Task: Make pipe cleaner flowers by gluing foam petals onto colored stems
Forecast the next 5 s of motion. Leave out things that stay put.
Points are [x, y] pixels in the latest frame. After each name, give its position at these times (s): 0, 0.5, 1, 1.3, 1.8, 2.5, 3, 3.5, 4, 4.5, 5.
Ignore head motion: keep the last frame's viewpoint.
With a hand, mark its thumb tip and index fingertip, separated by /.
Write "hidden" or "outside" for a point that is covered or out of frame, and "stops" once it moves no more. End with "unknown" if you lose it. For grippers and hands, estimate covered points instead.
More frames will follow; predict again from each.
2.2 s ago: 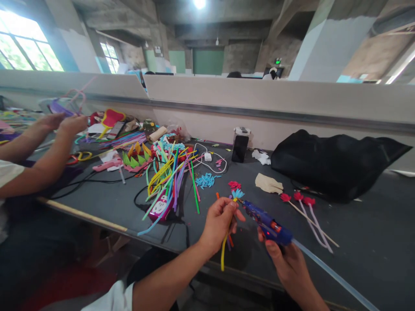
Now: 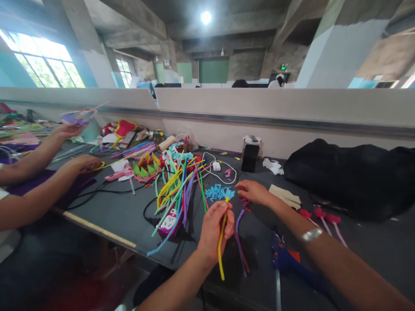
blue flower with yellow pipe cleaner stem: [222, 231] [223, 229] [244, 244] [249, 248] [250, 249] [249, 252] [249, 251] [250, 247] stops
small light blue petal: hidden [240, 186] [266, 221] [267, 224] [267, 224] [269, 227] [269, 226] [269, 223] [269, 223] hidden hidden
left hand: [226, 203]/[230, 208] [229, 204]/[232, 209] [252, 218]/[252, 223] [259, 224]/[258, 229] [261, 228]/[260, 234] [264, 234]/[262, 238] [263, 232]/[261, 236] [260, 228]/[262, 231] stops
right hand: [238, 192]/[236, 190] [237, 188]/[238, 186] [275, 225]/[270, 223] [276, 228]/[272, 221] [276, 229]/[271, 221] [276, 233]/[270, 224] [276, 229]/[273, 216] [276, 231]/[274, 229] [276, 228]/[273, 231] [275, 229]/[272, 233] [279, 228]/[277, 228]

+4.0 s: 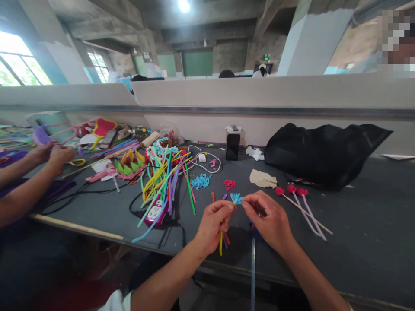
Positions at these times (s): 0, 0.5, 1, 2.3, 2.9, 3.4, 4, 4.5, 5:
blue hot glue gun: [254, 231] [254, 231] [254, 231] [254, 231] [254, 231] [254, 231] [254, 231] [259, 230] [269, 212]
blue flower with yellow pipe cleaner stem: [224, 223] [226, 224] [225, 223] [225, 225] [229, 231] [225, 227] [202, 209] [201, 214] [214, 221]
left hand: [233, 206]/[235, 210] [234, 207]/[235, 211] [233, 205]/[235, 210] [233, 206]/[236, 212] [235, 207]/[239, 214] [231, 204]/[235, 211] [201, 188]/[204, 190] [203, 190]/[206, 193] [219, 197]/[220, 197]
right hand: [245, 203]/[244, 206] [245, 204]/[244, 208] [247, 203]/[246, 203] [258, 195]/[255, 194] [243, 214]/[237, 200] [251, 204]/[249, 205] [284, 196]/[280, 209] [270, 240]/[263, 223] [269, 228]/[264, 227]

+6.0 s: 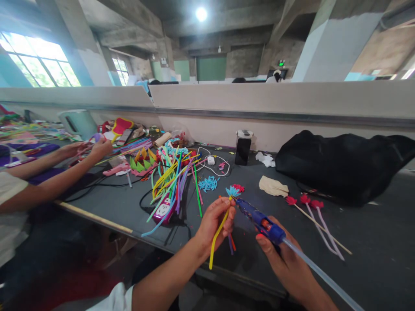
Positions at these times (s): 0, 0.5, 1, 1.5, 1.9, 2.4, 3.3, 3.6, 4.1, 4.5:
blue hot glue gun: [263, 223] [263, 223] [263, 223] [262, 224] [262, 230] [253, 232] stops
blue flower with yellow pipe cleaner stem: [219, 226] [219, 226] [219, 226] [219, 226] [210, 214] [202, 211] [210, 212] [222, 224] [226, 220] [224, 220]
small light blue petal: hidden hidden hidden hidden hidden hidden [231, 187] [237, 209] [244, 211] [240, 211]
left hand: [230, 202]/[233, 205] [230, 202]/[233, 205] [231, 203]/[233, 205] [230, 202]/[232, 204] [213, 190]/[215, 191] [204, 187]/[206, 190] [213, 189]/[217, 192] [229, 200]/[232, 203] [242, 209]/[237, 211] [240, 208]/[237, 211]
right hand: [261, 237]/[256, 232] [262, 237]/[261, 233] [263, 239]/[262, 233] [262, 238]/[261, 230] [267, 239]/[264, 222] [264, 213]/[262, 207] [234, 188]/[232, 190] [245, 211]/[241, 208] [252, 210]/[251, 208] [241, 215]/[239, 216]

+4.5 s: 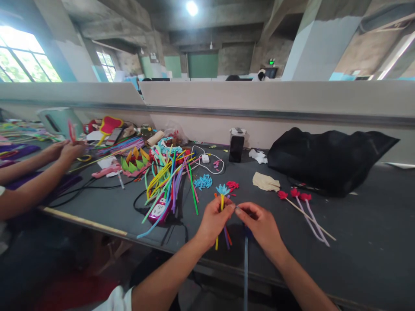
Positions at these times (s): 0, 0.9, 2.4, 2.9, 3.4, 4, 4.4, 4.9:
blue flower with yellow pipe cleaner stem: [220, 217] [222, 220] [231, 219] [231, 218] [231, 218] [233, 219] [226, 226] [224, 224]
small light blue petal: [235, 207] [241, 205] [244, 208] [244, 207] [245, 207] [245, 209] hidden hidden
left hand: [236, 205]/[232, 208] [233, 204]/[239, 210] [239, 214]/[243, 223] [239, 213]/[245, 220] [238, 213]/[244, 218] [242, 216]/[247, 224] [239, 209]/[247, 216] [232, 204]/[238, 210]
right hand: [236, 211]/[235, 212] [248, 209]/[246, 208] [249, 208]/[248, 213] [250, 208]/[250, 214] [250, 208]/[251, 211] [252, 211]/[251, 210] [277, 201]/[273, 207] [271, 201]/[267, 206]

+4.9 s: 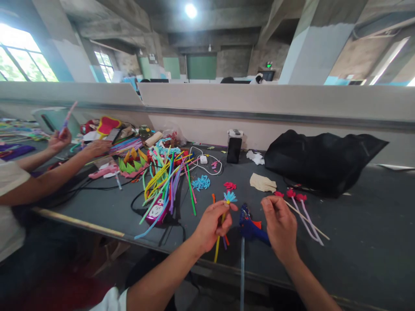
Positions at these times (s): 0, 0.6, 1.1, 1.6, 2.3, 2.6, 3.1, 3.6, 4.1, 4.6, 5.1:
blue flower with yellow pipe cleaner stem: [221, 225] [216, 224] [222, 229] [214, 219] [213, 218] [215, 218] [221, 225] [224, 226] stops
small light blue petal: hidden hidden hidden hidden hidden [231, 181] [239, 208] [242, 206] [243, 206] stops
left hand: [229, 205]/[235, 210] [223, 203]/[228, 208] [233, 211]/[238, 218] [222, 199]/[230, 206] [219, 197]/[227, 201] [220, 198]/[228, 200] [231, 204]/[237, 208] [239, 210]/[242, 215] [241, 212]/[244, 217] [241, 213]/[245, 219] [241, 214]/[246, 221]
right hand: [266, 202]/[264, 206] [255, 217]/[254, 212] [232, 187]/[230, 188] [207, 181]/[208, 178] [208, 182]/[208, 179] [232, 181]/[231, 181] [244, 208]/[244, 203] [247, 208]/[247, 200] [248, 209]/[247, 201] [250, 210]/[247, 205] [249, 210]/[245, 205]

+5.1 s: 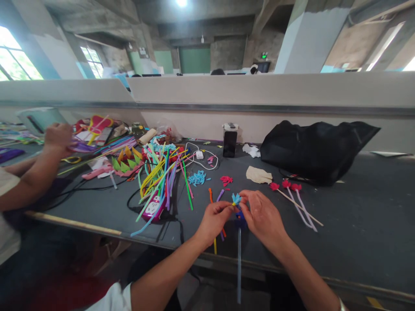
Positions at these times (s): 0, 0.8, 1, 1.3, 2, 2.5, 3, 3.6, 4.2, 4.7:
blue flower with yellow pipe cleaner stem: [220, 219] [221, 223] [222, 223] [222, 223] [224, 223] [223, 221] [224, 216] [229, 214] [233, 221] [219, 209]
left hand: [236, 206]/[240, 213] [230, 205]/[234, 210] [231, 206]/[235, 211] [234, 209]/[237, 215] [234, 206]/[239, 211] [229, 200]/[236, 203] [229, 199]/[233, 201] [229, 203]/[228, 200] [231, 205]/[229, 202] [216, 194]/[214, 192]
right hand: [243, 202]/[239, 198] [243, 202]/[241, 197] [242, 202]/[239, 199] [241, 202]/[240, 204] [246, 201]/[244, 195] [247, 203]/[243, 201] [243, 206]/[240, 205] [227, 212]/[226, 211] [228, 214]/[227, 217] [222, 219]/[222, 226]

